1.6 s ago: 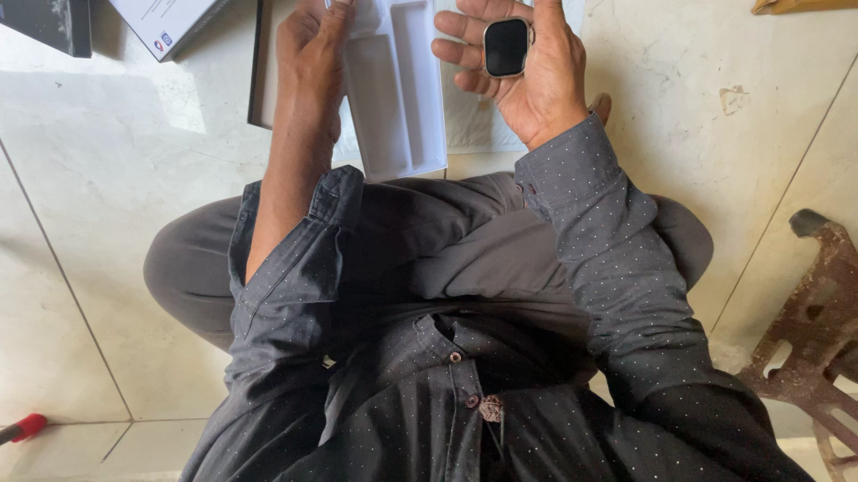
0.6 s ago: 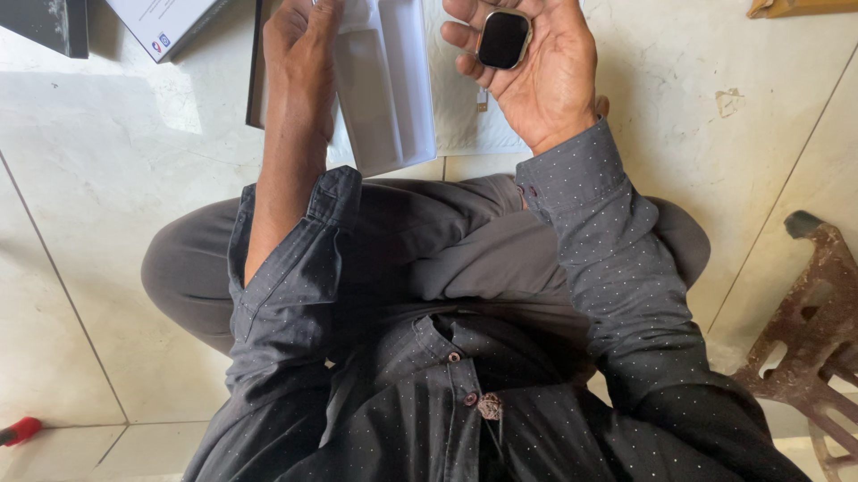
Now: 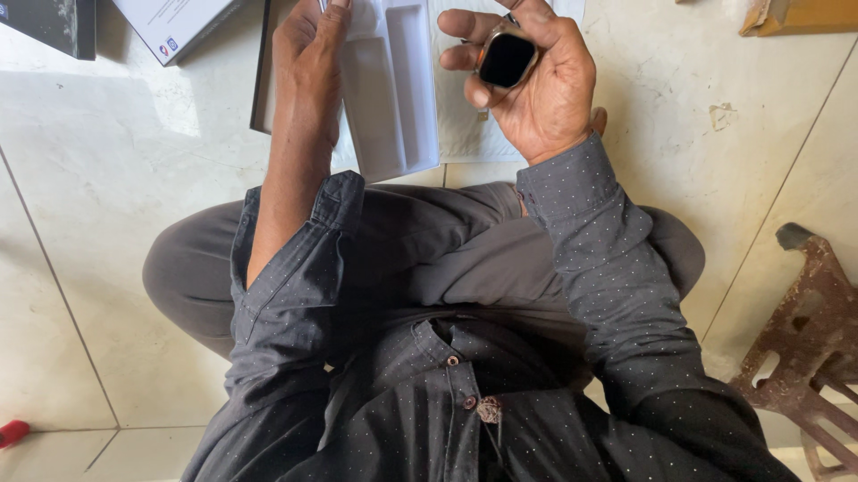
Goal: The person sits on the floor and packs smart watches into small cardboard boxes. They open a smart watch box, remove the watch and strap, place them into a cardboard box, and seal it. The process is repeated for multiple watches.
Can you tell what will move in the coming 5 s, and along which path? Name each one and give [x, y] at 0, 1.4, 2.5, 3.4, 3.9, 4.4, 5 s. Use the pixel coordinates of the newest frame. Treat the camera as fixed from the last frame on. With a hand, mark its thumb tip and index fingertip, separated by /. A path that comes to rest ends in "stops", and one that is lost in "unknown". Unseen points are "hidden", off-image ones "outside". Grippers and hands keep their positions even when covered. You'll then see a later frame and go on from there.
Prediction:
white plastic watch tray: [389, 83] [383, 86] [392, 85] [439, 96] [435, 108] [430, 105] [396, 76]
smart watch body: [507, 60] [496, 38] [435, 80] [413, 21] [421, 31] [419, 25] hidden
left hand: [338, 4]/[352, 26] [330, 2]/[351, 24] outside/[370, 25] [375, 16]/[411, 23] [390, 19]/[415, 53] [379, 19]/[419, 37] outside/[333, 6]
right hand: [543, 16]/outside outside/[491, 0] [420, 95]/outside [460, 37]/outside [419, 73]/outside [426, 69]/outside outside

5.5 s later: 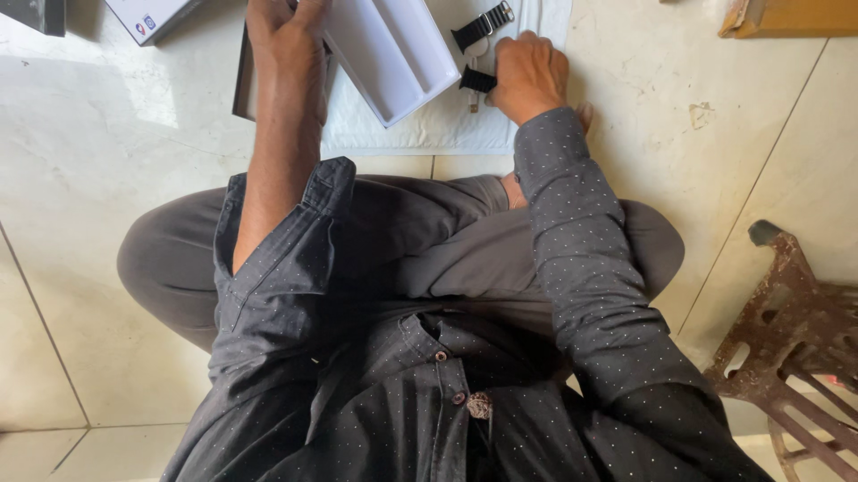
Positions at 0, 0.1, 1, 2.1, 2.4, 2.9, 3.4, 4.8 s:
white plastic watch tray: [386, 47] [377, 49] [423, 61] [366, 44] [389, 49] [398, 45] [401, 52] [410, 46]
long black ribbed strap: [483, 82] [509, 83] [448, 62] [384, 30] [403, 39] [419, 58] hidden [417, 14]
black strap with metal buckle: [483, 27] [483, 27] hidden outside [428, 8] [394, 13] [412, 48] hidden
white charging cable: [476, 67] [476, 67] [476, 67] [476, 67] [476, 67] [476, 67] [476, 67] [402, 44]
right hand: [492, 93]/[504, 63] [503, 88]/[517, 71] [455, 53]/[467, 44] [513, 14]/[522, 2] [496, 6]/outside [448, 30]/[460, 21] [479, 6]/[500, 30] [413, 66]/[429, 68]

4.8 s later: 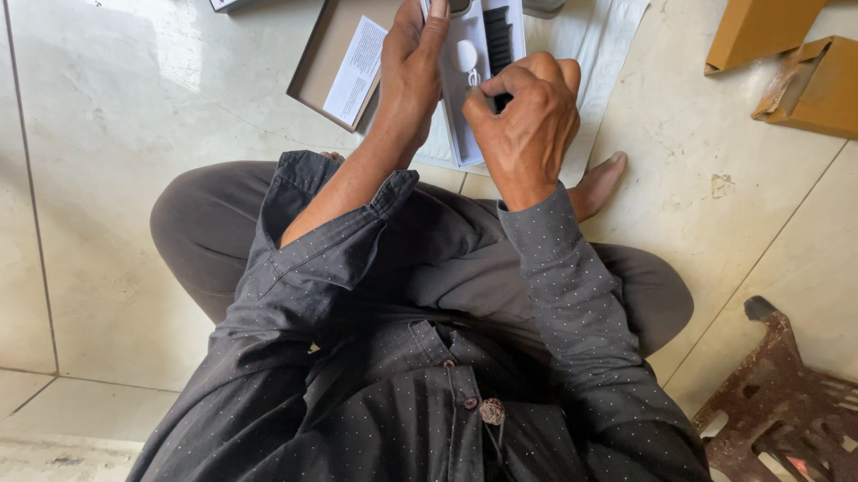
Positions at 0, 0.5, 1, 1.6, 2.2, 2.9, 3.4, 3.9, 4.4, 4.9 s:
white plastic watch tray: [472, 74] [429, 43] [376, 29] [411, 49] [417, 61] [462, 74] [478, 91] [480, 95] [483, 107] [507, 54]
smart watch body: hidden hidden hidden hidden hidden hidden [487, 22] [489, 27] [499, 39] hidden
black strap with metal buckle: hidden [456, 28] [412, 14] [438, 44] [443, 56] [477, 99] [476, 172] [492, 146] [486, 139] [497, 67]
white charging cable: [471, 70] [424, 46] [371, 24] [405, 52] [410, 65] [443, 102] [458, 123] [464, 95] hidden hidden
white instruction leaflet: [355, 70] [361, 95] [364, 108] [480, 102] [472, 104] [578, 106] [504, 102] [482, 113] [454, 123] [481, 29]
black printed watch box lid: [342, 60] [342, 60] [366, 98] [528, 78] [531, 99] stops
left hand: [438, 5]/outside outside outside outside outside/[363, 4] outside [467, 17]/[480, 32] [468, 19]/[476, 23] [480, 28]/[487, 43] outside
right hand: [474, 91]/[488, 96] [516, 61]/[526, 69] [406, 48]/[434, 38] [481, 125]/[485, 139] [477, 111]/[487, 88] [605, 92]/[588, 77] [522, 82]/[546, 48] [502, 96]/[532, 75] [540, 69]/[549, 50] [588, 65]/[586, 51]

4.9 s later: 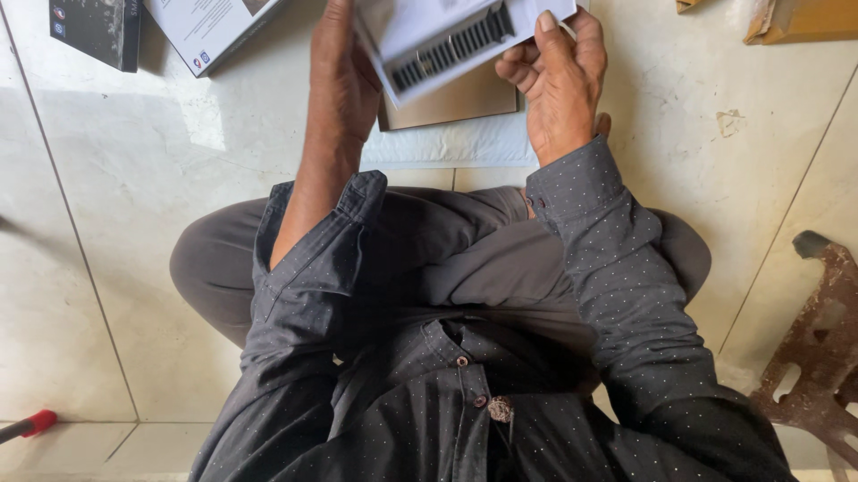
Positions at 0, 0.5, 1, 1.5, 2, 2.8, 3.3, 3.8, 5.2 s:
white plastic watch tray: [456, 33] [419, 24] [409, 21] [456, 78] [470, 102] [453, 19] [476, 44] [508, 49] [512, 101]
smart watch body: hidden hidden hidden [529, 79] [537, 121] outside outside outside [543, 11]
black strap with metal buckle: [449, 50] [406, 29] [389, 30] [414, 100] [431, 120] [419, 55] [457, 78] [485, 86] [503, 128]
white instruction leaflet: [422, 16] [424, 26] [426, 36] [428, 45] [455, 73] outside [449, 23] [474, 36] [480, 99]
black printed watch box lid: [449, 96] [449, 96] [448, 80] [531, 19] [541, 13] outside outside outside [486, 75]
left hand: outside outside outside outside/[388, 20] [401, 19]/outside outside outside [392, 13]/[409, 20] [469, 126]/[479, 26]
right hand: [548, 23]/[547, 7] [561, 9]/[536, 7] [511, 69]/[540, 52] [596, 39]/[602, 10] outside/[605, 7] [643, 8]/outside [592, 24]/outside [617, 3]/outside [593, 4]/outside

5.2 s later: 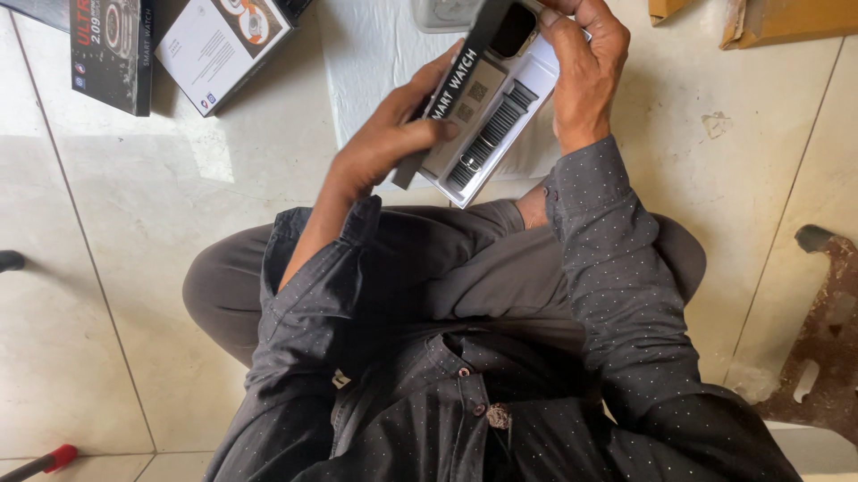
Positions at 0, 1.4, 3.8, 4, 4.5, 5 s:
black printed watch box lid: [452, 91] [514, 38] [446, 98] stops
small brown cardboard box: [673, 8] hidden hidden [621, 41] [421, 70] [485, 118]
left hand: [449, 139]/[455, 48] [470, 52]/outside [454, 118]/[439, 112] [484, 76]/outside [474, 90]/[485, 34] [502, 91]/[473, 40]
right hand: [558, 18]/[541, 7] [601, 10]/[581, 6] unknown

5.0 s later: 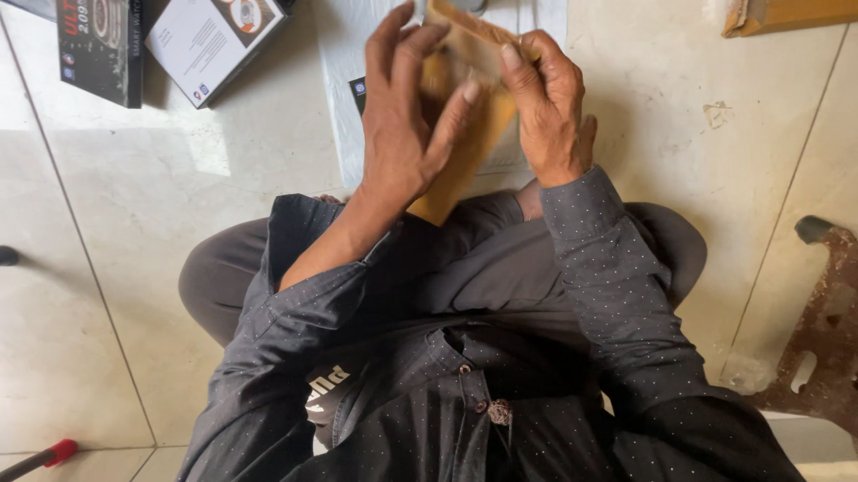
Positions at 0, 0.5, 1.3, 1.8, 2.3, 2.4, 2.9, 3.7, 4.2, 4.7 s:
black printed watch box lid: [358, 94] [358, 94] [358, 94] [358, 94] [430, 102] [432, 107] [626, 24] [538, 126] [423, 78] [414, 29]
small brown cardboard box: [463, 114] [453, 129] [467, 139] [398, 118] [342, 111] [342, 108] [339, 87] [390, 144] [427, 67] [419, 80]
left hand: [477, 88]/[446, 34] [446, 103]/[440, 99] [434, 103]/[431, 63] [295, 24]/outside [304, 23]/[293, 27] [303, 21]/[294, 21] outside/[282, 10] [470, 90]/[464, 71] [352, 16]/outside [382, 19]/[403, 10]
right hand: [512, 47]/[507, 68] [517, 35]/[500, 68] [494, 104]/[495, 60] [499, 41]/[502, 25] [456, 129]/[474, 49] [459, 133]/[482, 60] [645, 15]/outside [560, 108]/[571, 48] [406, 104]/[419, 37] [443, 55]/[450, 12]

